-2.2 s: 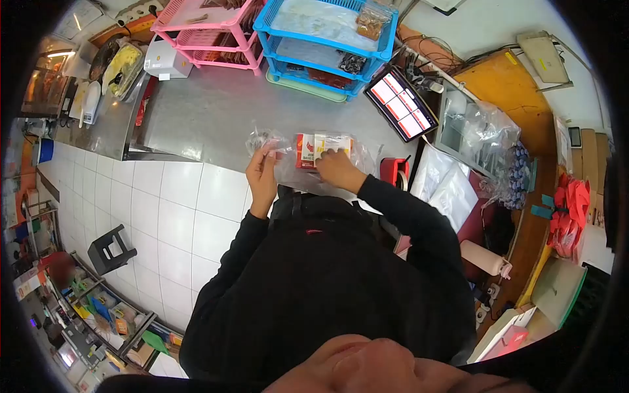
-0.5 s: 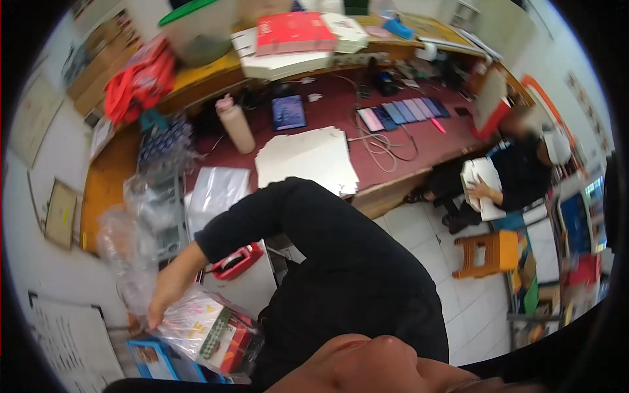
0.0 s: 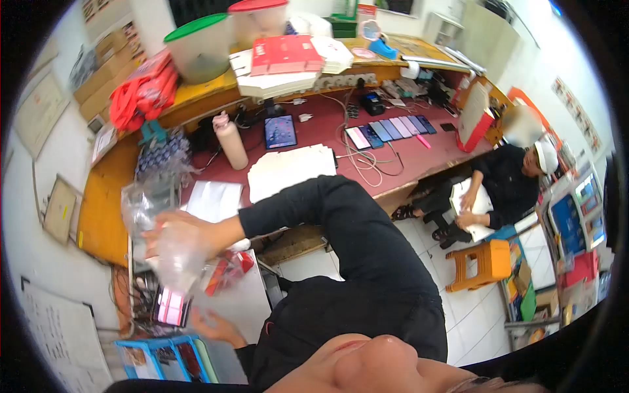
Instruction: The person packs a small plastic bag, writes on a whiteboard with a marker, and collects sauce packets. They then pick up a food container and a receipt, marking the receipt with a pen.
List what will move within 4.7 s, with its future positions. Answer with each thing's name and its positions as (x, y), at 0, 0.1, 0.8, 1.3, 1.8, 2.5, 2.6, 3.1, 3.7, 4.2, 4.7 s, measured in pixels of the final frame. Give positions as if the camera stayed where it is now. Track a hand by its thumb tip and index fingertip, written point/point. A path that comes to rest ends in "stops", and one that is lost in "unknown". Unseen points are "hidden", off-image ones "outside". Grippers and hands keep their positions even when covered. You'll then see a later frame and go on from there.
red and white food box in clear plastic bag: (218, 272) (218, 280) (227, 332) (226, 324) (227, 323) (229, 323) (229, 324) (233, 323) (232, 322) (234, 325) (239, 325)
left hand: (208, 312)/(194, 309) (185, 324)/(172, 325) (227, 335)/(224, 336) (229, 333)/(230, 333) (231, 335)/(226, 332) (232, 336)/(226, 332) (232, 335)/(227, 332) (235, 338)/(231, 335) (225, 332)/(226, 333) (230, 337)/(226, 339) (241, 336)/(235, 330)
right hand: (179, 270)/(149, 258) (190, 282)/(166, 268) (211, 328)/(208, 329) (170, 254)/(171, 253) (162, 255)/(162, 255) (157, 258)/(155, 256) (157, 257)/(155, 256) (156, 260)/(157, 258) (157, 257)/(157, 253) (156, 252)/(156, 252) (215, 314)/(209, 313)

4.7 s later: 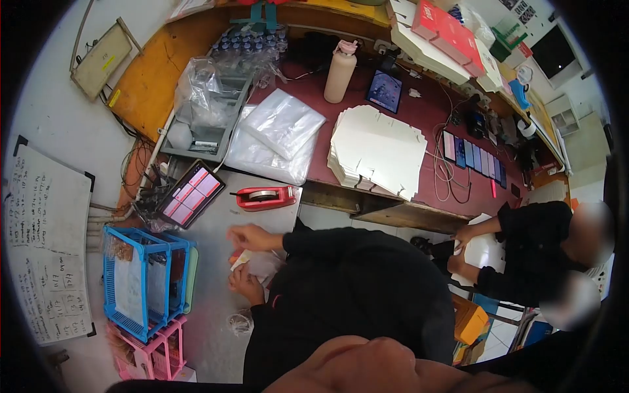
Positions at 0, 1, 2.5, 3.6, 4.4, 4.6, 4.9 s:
red and white food box in clear plastic bag: (258, 265) (259, 266) (258, 266) (238, 272) stops
left hand: (249, 274)/(247, 265) (241, 265)/(241, 263) (244, 268)/(241, 264) (221, 337)/(219, 340) (234, 323)/(228, 320) (228, 324)/(225, 322) (234, 317)/(232, 316)
right hand: (237, 244)/(231, 238) (257, 273)/(251, 266) (249, 264)/(250, 263) (244, 330)/(232, 328) (228, 322)/(220, 323) (226, 318)/(213, 317) (229, 317)/(216, 318)

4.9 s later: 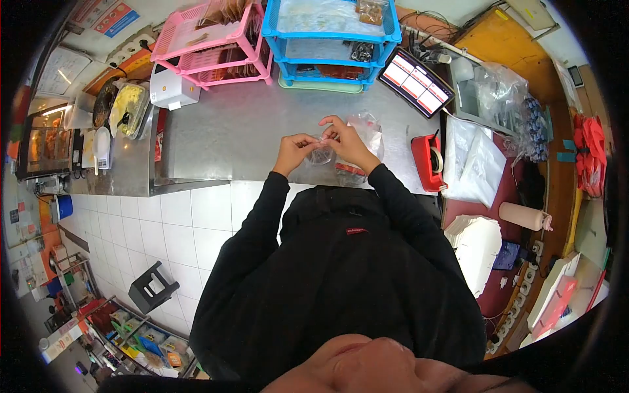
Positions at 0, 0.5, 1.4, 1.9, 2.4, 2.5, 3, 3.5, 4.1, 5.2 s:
small lidded cup in clear plastic bag: (319, 153) (318, 153) (345, 146) (325, 149) (326, 145) (327, 138) (323, 139) (322, 146) (318, 148) (315, 145)
left hand: (317, 145)/(317, 143) (315, 133)/(319, 137) (351, 137)/(350, 134) (325, 133)/(323, 141) (326, 130)/(324, 138) (329, 130)/(322, 139) (312, 130)/(315, 130) (320, 137)/(331, 131) (318, 141)/(316, 140) (322, 138)/(324, 139)
right hand: (326, 140)/(323, 125) (331, 141)/(327, 125) (350, 157)/(347, 130) (461, 91)/(461, 90) (457, 86)/(458, 86) (460, 87)/(461, 88) (470, 84)/(469, 77) (351, 133)/(352, 127) (333, 136)/(333, 133) (330, 134)/(341, 123)

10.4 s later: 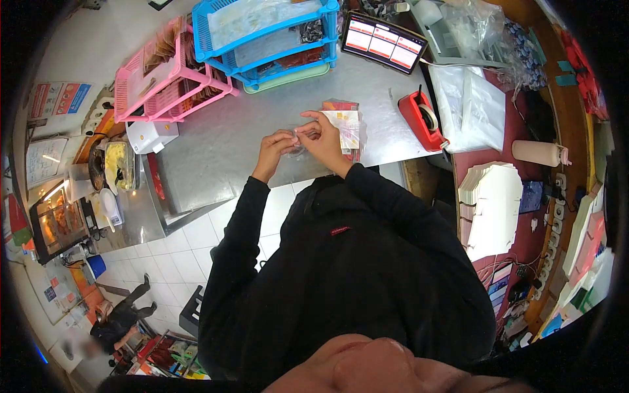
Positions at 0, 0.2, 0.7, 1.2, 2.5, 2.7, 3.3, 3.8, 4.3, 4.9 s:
red and white food box in clear plastic bag: (345, 130) (345, 130) (345, 130) (345, 130) (345, 130) (341, 130) (395, 171) (441, 382) (455, 386) (487, 360)
small lidded cup in clear plastic bag: (296, 145) (297, 147) (300, 142) (298, 144) (299, 137) (298, 136) (338, 163) (448, 359) (463, 366) (497, 328)
left hand: (292, 139)/(296, 139) (294, 140)/(296, 139) (301, 135)/(299, 133) (298, 138)/(291, 139) (279, 149)/(253, 135) (302, 151)/(282, 116) (345, 172)/(333, 145) (440, 367)/(459, 367) (456, 373)/(472, 374) (491, 337)/(507, 337)
right hand: (299, 135)/(304, 115) (300, 130)/(304, 115) (306, 129)/(317, 110) (297, 132)/(298, 130) (380, 75)/(404, 64) (345, 122)/(338, 98) (388, 191)/(388, 182) outside outside (492, 365)/(494, 362)

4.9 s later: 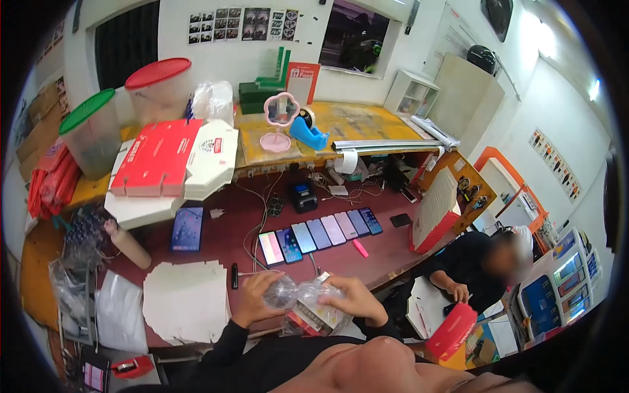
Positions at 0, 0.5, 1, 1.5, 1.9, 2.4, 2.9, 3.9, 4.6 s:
red and white food box in clear plastic bag: (316, 312) (348, 264) (381, 240) (376, 228) (361, 255) (351, 269) (343, 263) stops
small lidded cup in clear plastic bag: (281, 293) (332, 240) (374, 222) (368, 209) (362, 238) (355, 245) stops
left hand: (288, 307)/(283, 276) (305, 273)/(293, 254) (302, 243)/(310, 244) (308, 237)/(309, 238) (303, 250)/(305, 251) (291, 224)/(291, 218) (301, 329)/(297, 326) (290, 275)/(281, 269) (297, 250)/(289, 243)
right hand: (320, 302)/(323, 289) (371, 226)/(371, 232) (396, 201)/(397, 207) (394, 196)/(395, 202) (379, 220)/(379, 225) (370, 242)/(373, 241) (381, 131)/(380, 122) (347, 74)/(342, 79) (367, 66)/(365, 67)

